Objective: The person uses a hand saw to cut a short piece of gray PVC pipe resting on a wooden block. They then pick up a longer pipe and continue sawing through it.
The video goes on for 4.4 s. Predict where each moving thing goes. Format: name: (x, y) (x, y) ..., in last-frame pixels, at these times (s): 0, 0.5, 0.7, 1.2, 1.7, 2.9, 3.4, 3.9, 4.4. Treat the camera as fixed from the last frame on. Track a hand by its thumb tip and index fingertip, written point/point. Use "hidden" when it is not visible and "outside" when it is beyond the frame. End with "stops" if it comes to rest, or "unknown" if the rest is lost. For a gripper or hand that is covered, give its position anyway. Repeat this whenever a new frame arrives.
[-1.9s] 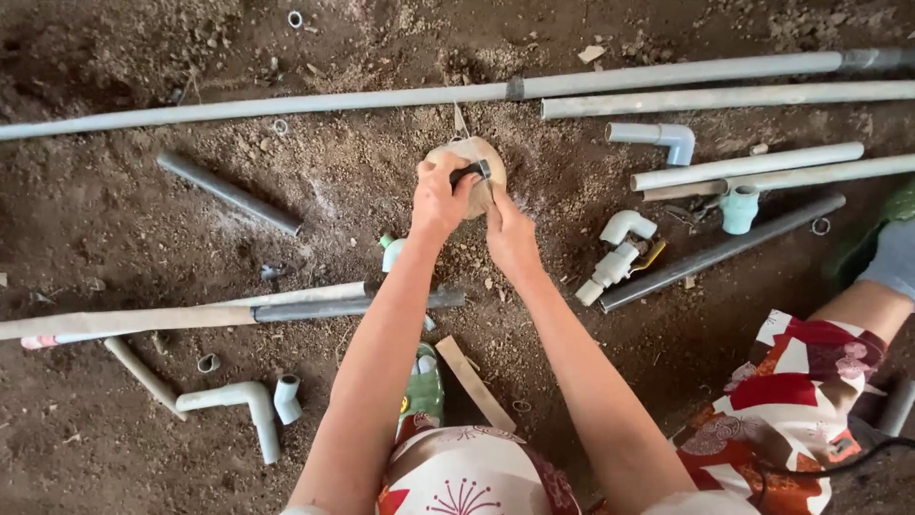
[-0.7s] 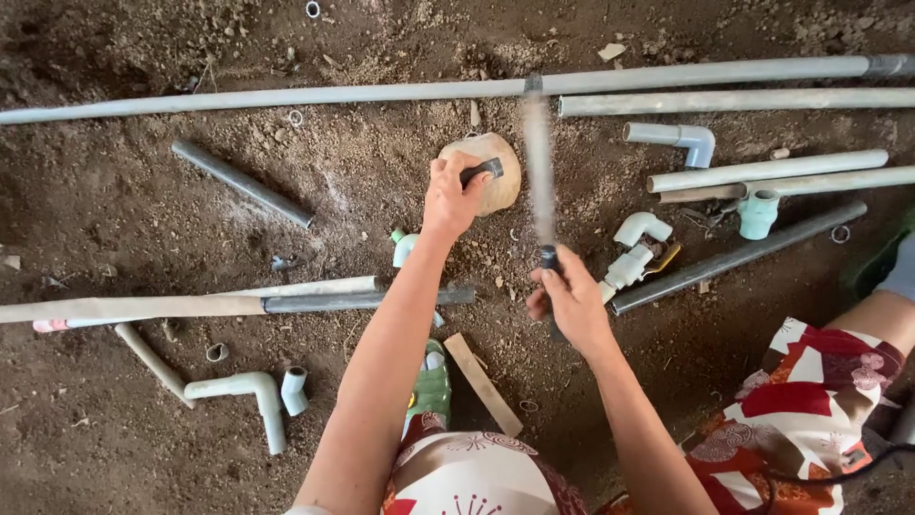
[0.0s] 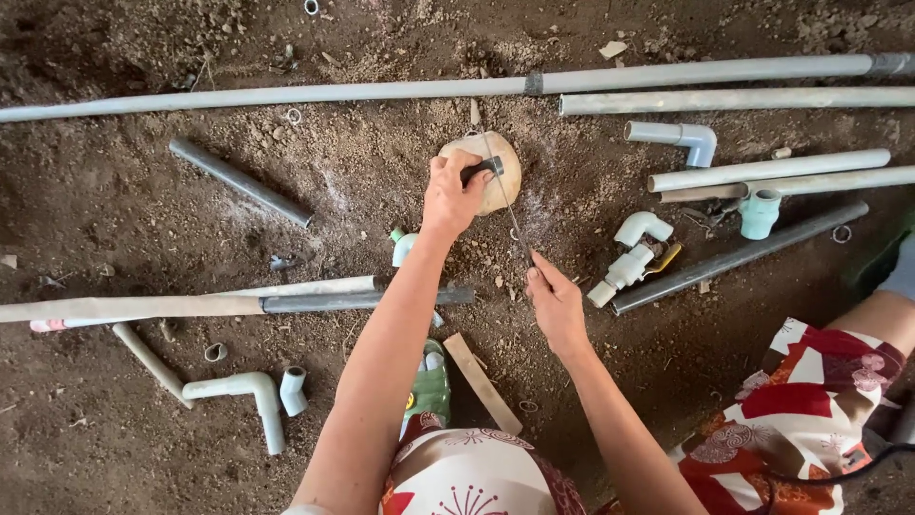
thin hand saw with black handle: (513, 217) (501, 182) (511, 220) (497, 182) (495, 163) (513, 220) (510, 205) (510, 215) (505, 197)
right hand: (533, 269)/(532, 252) (509, 221)/(512, 206) (526, 264)/(528, 247) (509, 221)/(511, 203) (506, 206)/(507, 187) (526, 263)/(528, 245) (526, 245)/(524, 230) (520, 256)/(522, 237) (514, 233)/(520, 219)

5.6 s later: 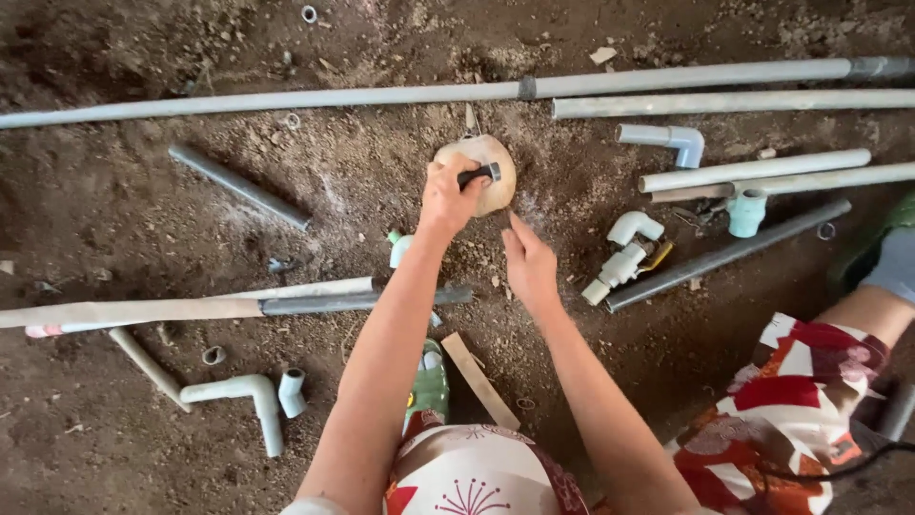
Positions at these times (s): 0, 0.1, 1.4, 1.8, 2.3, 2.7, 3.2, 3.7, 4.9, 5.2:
thin hand saw with black handle: (502, 197) (508, 223) (500, 184) (508, 190) (510, 220) (513, 229) (511, 230) (489, 171) (514, 225) (498, 177)
right hand: (510, 232)/(512, 216) (517, 260)/(519, 240) (509, 222)/(513, 201) (516, 229)/(515, 211) (519, 259)/(522, 237) (532, 269)/(527, 255) (529, 268)/(526, 256) (499, 203)/(498, 194) (522, 258)/(525, 247) (505, 209)/(508, 200)

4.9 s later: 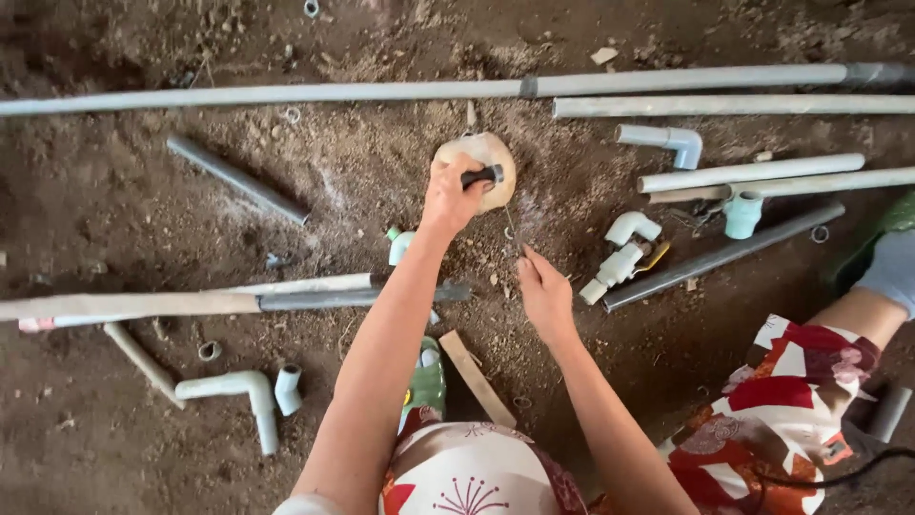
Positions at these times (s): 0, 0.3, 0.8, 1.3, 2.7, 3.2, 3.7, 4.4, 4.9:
thin hand saw with black handle: (513, 226) (498, 179) (516, 228) (504, 188) (499, 177) (511, 205) (515, 239) (517, 239) (499, 187)
right hand: (521, 260)/(523, 248) (505, 211)/(507, 202) (526, 259)/(525, 250) (511, 227)/(513, 214) (508, 212)/(508, 200) (514, 238)/(517, 227) (526, 273)/(527, 255) (526, 276)/(528, 258) (508, 214)/(509, 198)

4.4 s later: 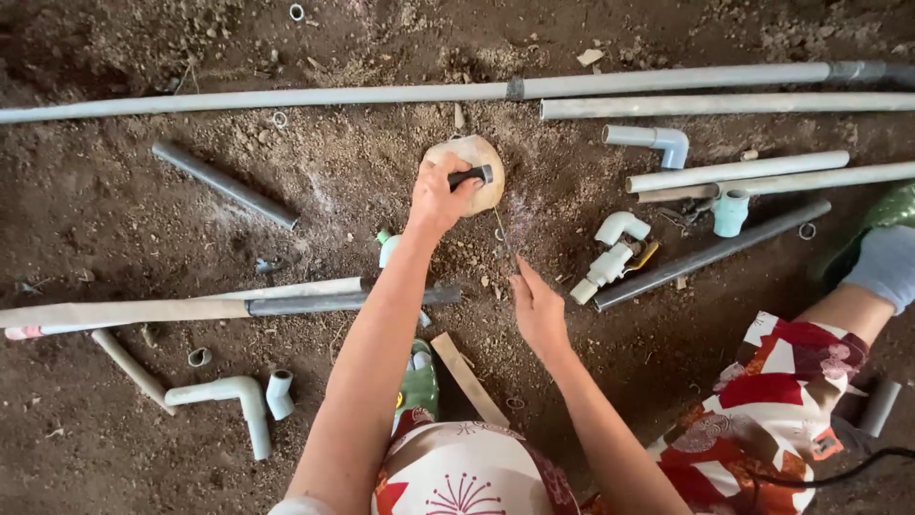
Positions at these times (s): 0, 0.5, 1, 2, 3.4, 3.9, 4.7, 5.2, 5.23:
short dark gray PVC pipe piece: (469, 176) (469, 183) (468, 176) (468, 178) (541, 159) (562, 196) (568, 194) (561, 185) (563, 187)
thin hand saw with black handle: (508, 239) (488, 187) (498, 199) (496, 198) (602, 333) (607, 358) (599, 341) (594, 321) (595, 321)
left hand: (480, 183)/(467, 169) (477, 188)/(466, 174) (478, 185)/(465, 171) (478, 183)/(465, 168) (556, 183)/(522, 142) (604, 224)/(569, 165) (606, 205)/(577, 155) (594, 212)/(567, 157) (598, 217)/(565, 159)
right hand: (517, 276)/(519, 258) (497, 214)/(498, 199) (505, 240)/(507, 222) (503, 235)/(504, 215) (610, 428)/(609, 367) (604, 447)/(610, 390) (600, 420)/(597, 363) (591, 403)/(591, 353) (591, 403)/(592, 353)

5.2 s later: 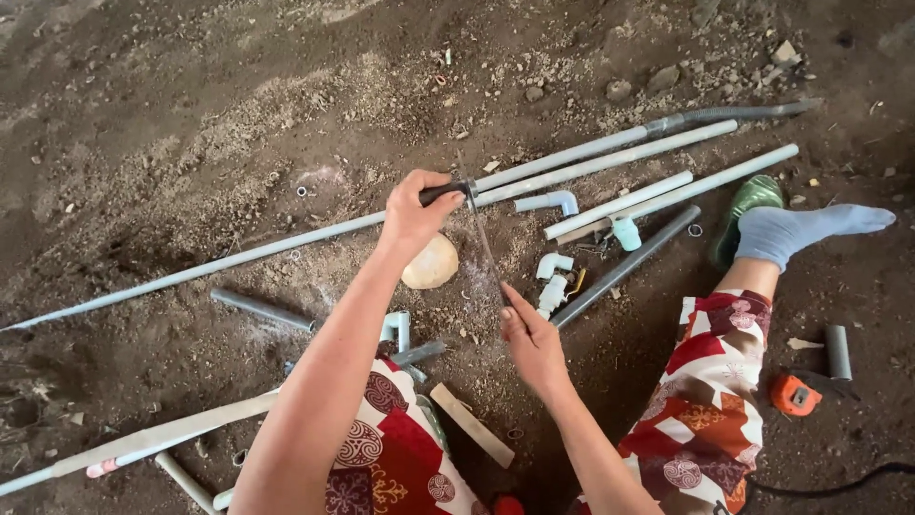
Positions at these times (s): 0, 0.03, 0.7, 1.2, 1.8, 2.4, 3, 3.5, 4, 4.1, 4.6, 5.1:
short dark gray PVC pipe piece: (445, 192) (445, 192) (452, 197) (462, 203) (463, 206) (459, 194) (443, 185) (459, 201) (476, 211) (470, 204) (476, 209) (438, 179)
thin hand saw with black handle: (492, 262) (492, 262) (496, 264) (497, 246) (496, 235) (494, 243) (488, 259) (492, 241) (504, 231) (501, 227) (503, 223) (482, 249)
left hand: (460, 197)/(446, 182) (461, 198)/(445, 183) (470, 208)/(457, 189) (479, 213)/(469, 196) (478, 208)/(465, 197) (477, 203)/(461, 190) (461, 189)/(446, 180) (472, 205)/(460, 189) (488, 215)/(475, 200) (490, 212)/(474, 197) (491, 207)/(473, 195) (454, 179)/(435, 170)
right hand: (506, 311)/(502, 287) (507, 311)/(502, 287) (511, 310)/(507, 286) (511, 293)/(507, 272) (507, 286)/(501, 263) (509, 294)/(505, 272) (503, 303)/(497, 280) (506, 292)/(501, 269) (512, 278)/(510, 256) (509, 277)/(506, 257) (510, 274)/(506, 253) (498, 294)/(493, 272)

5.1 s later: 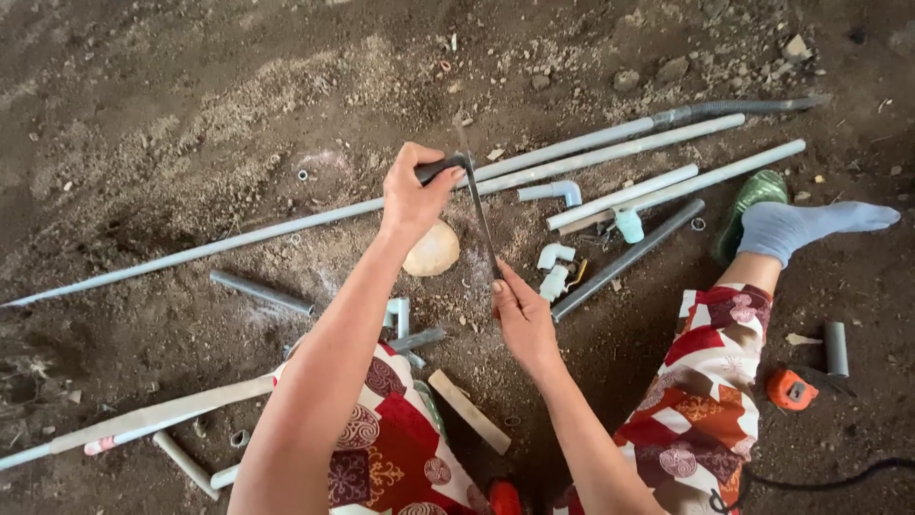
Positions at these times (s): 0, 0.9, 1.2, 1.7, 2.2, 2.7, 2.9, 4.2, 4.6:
short dark gray PVC pipe piece: (442, 167) (470, 198) (414, 159) (416, 164) (422, 166) (435, 169) (430, 167) (456, 179) (471, 194)
thin hand saw with black handle: (486, 239) (500, 225) (483, 248) (480, 252) (485, 259) (486, 249) (485, 238) (497, 213) (501, 215)
left hand: (458, 168)/(439, 158) (484, 201)/(470, 189) (424, 153)/(409, 149) (437, 163)/(422, 153) (440, 164)/(424, 153) (451, 166)/(436, 154) (447, 167)/(432, 154) (479, 174)/(459, 160) (491, 195)/(473, 183)
right hand: (501, 284)/(497, 263) (505, 274)/(503, 254) (496, 298)/(489, 276) (502, 301)/(495, 279) (505, 305)/(497, 285) (505, 296)/(498, 275) (503, 286)/(496, 267) (511, 269)/(505, 246) (512, 262)/(506, 243)

